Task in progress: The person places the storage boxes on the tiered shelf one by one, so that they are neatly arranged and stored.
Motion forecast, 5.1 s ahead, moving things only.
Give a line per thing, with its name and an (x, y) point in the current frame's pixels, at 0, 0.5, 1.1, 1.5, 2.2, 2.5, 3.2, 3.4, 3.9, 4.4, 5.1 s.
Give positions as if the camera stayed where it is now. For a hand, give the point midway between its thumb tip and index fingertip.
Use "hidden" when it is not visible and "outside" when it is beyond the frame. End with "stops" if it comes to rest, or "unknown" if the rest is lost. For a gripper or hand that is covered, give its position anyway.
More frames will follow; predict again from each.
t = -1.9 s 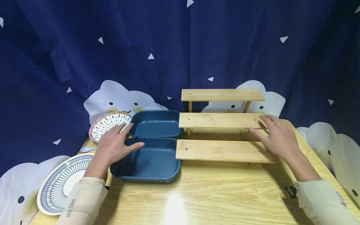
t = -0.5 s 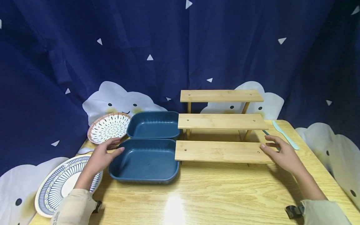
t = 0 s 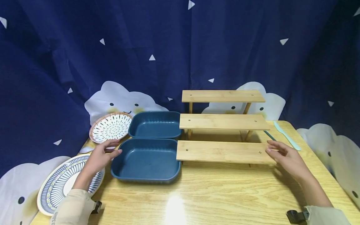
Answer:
dark blue plastic storage box: (146, 161) (146, 160) (145, 159) (141, 156) (146, 136) (153, 132) (180, 122) (186, 119) (205, 111) (214, 100) (220, 94)
left hand: (123, 146) (122, 150) (121, 143) (114, 139) (116, 124) (123, 120) (147, 109) (153, 106) (170, 98) (180, 89) (188, 84)

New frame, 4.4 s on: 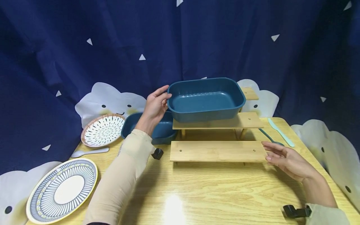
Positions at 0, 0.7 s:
dark blue plastic storage box: (206, 99) (213, 93)
left hand: (172, 89) (180, 83)

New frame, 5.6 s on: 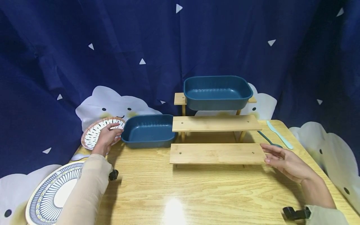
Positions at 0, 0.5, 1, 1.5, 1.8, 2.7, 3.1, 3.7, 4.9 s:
dark blue plastic storage box: (150, 131) (150, 130) (148, 132) (143, 129) (140, 133) (135, 145) (137, 148) (136, 149) (173, 150)
left hand: (123, 127) (126, 129) (124, 128) (118, 127) (114, 130) (107, 141) (109, 140) (107, 142) (142, 142)

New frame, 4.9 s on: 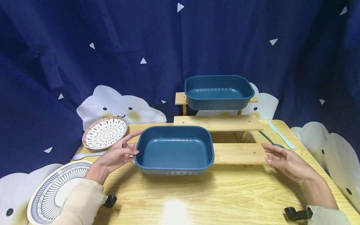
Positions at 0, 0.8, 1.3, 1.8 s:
dark blue plastic storage box: (174, 150) (198, 150) (209, 149) (221, 150)
left hand: (143, 142) (164, 141) (173, 141) (184, 141)

